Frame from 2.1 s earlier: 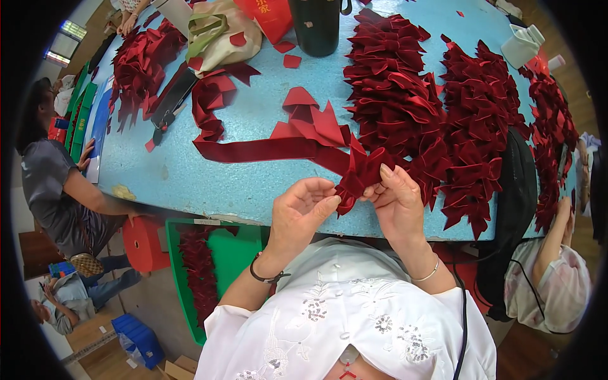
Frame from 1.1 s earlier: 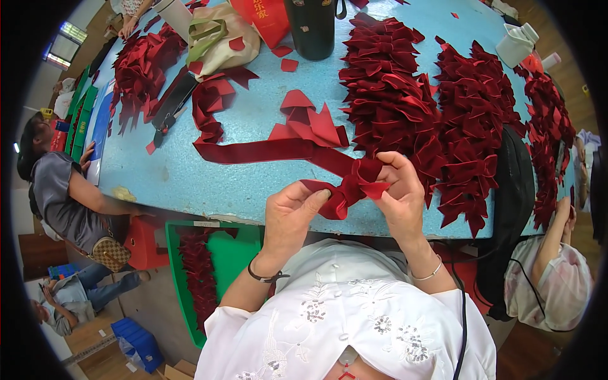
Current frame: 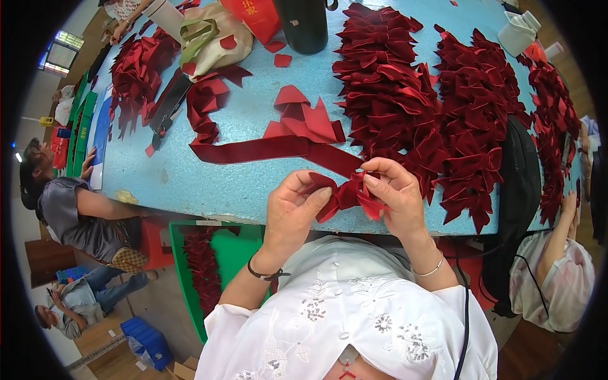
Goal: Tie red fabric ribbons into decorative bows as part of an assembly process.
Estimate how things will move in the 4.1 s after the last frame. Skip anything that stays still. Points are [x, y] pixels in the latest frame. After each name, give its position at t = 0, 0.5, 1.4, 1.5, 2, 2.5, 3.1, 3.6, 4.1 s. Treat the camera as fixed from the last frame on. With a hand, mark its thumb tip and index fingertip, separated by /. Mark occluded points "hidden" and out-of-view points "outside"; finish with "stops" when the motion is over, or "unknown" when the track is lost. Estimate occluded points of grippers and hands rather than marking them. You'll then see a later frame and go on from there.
dark red velvet ribbon bow: [347, 194] [349, 194] [344, 197] [344, 197] [343, 195] [342, 197] [342, 207] [342, 208] [343, 194]
left hand: [327, 191]/[324, 177] [327, 196]/[327, 181] [325, 190]/[324, 182] [324, 189]/[324, 181] [320, 184]/[320, 175] [324, 209]/[325, 194] [303, 189]/[312, 182] [313, 197]/[318, 177] [312, 191]/[317, 190]
right hand: [369, 181]/[363, 170] [369, 182]/[361, 171] [363, 183]/[354, 184] [363, 181]/[355, 186] [364, 180]/[357, 183] [370, 205]/[365, 184] [384, 213]/[371, 208] [382, 214]/[369, 209] [374, 196]/[365, 184]

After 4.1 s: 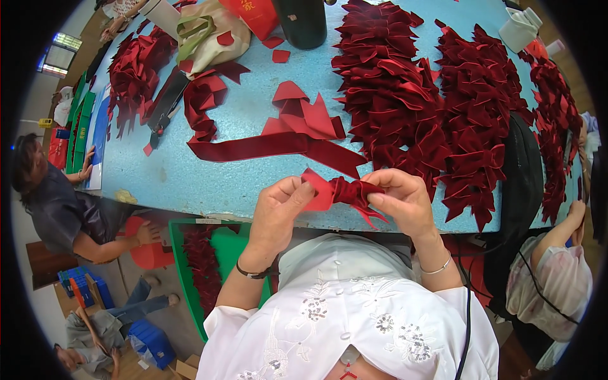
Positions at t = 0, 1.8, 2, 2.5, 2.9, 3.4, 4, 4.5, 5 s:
dark red velvet ribbon bow: [343, 192] [341, 194] [340, 194] [340, 198] [348, 192] [348, 195] [356, 200] [351, 205] [347, 206]
left hand: [311, 189]/[317, 188] [322, 198]/[310, 181] [324, 199]/[312, 180] [323, 197]/[318, 181] [323, 193]/[320, 178] [327, 185]/[315, 170] [324, 212]/[331, 187] [327, 202]/[337, 194] [323, 193]/[329, 187]
right hand: [375, 194]/[366, 182] [366, 183]/[363, 185] [362, 185]/[360, 188] [358, 195]/[361, 193] [367, 193]/[369, 193] [360, 200]/[369, 201] [379, 186]/[377, 183] [370, 194]/[368, 186] [368, 195]/[362, 189]

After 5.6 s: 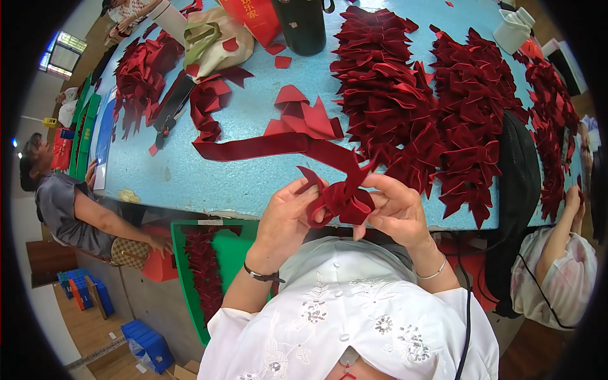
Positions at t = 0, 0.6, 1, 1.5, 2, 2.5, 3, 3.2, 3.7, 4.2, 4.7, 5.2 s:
left hand: [315, 183]/[325, 181] [319, 185]/[333, 188] [323, 193]/[331, 190] [330, 203]/[314, 171] [330, 186]/[313, 173] [326, 194]/[332, 177] [319, 196]/[326, 164] [318, 199]/[320, 160] [310, 202]/[315, 166] [307, 196]/[313, 159] [301, 206]/[315, 165] [303, 201]/[309, 165]
right hand: [372, 217]/[360, 176] [361, 205]/[365, 173] [358, 200]/[365, 189] [360, 194]/[379, 166] [358, 192]/[382, 169] [360, 193]/[364, 181] [363, 196]/[358, 168] [364, 197]/[360, 164] [365, 196]/[358, 166] [372, 197]/[364, 167] [369, 209]/[349, 170] [364, 208]/[348, 172]

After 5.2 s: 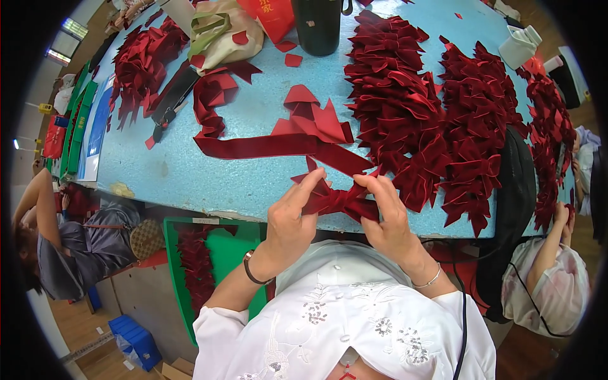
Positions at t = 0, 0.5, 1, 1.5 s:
dark red velvet ribbon bow: [339, 200] [342, 200] [343, 214] [353, 219]
left hand: [310, 205]/[320, 169] [310, 201]/[318, 164] [328, 187]/[328, 152] [353, 188]/[363, 162]
right hand: [371, 215]/[359, 178] [370, 215]/[368, 180] [369, 237]/[391, 167] [366, 204]/[373, 195]

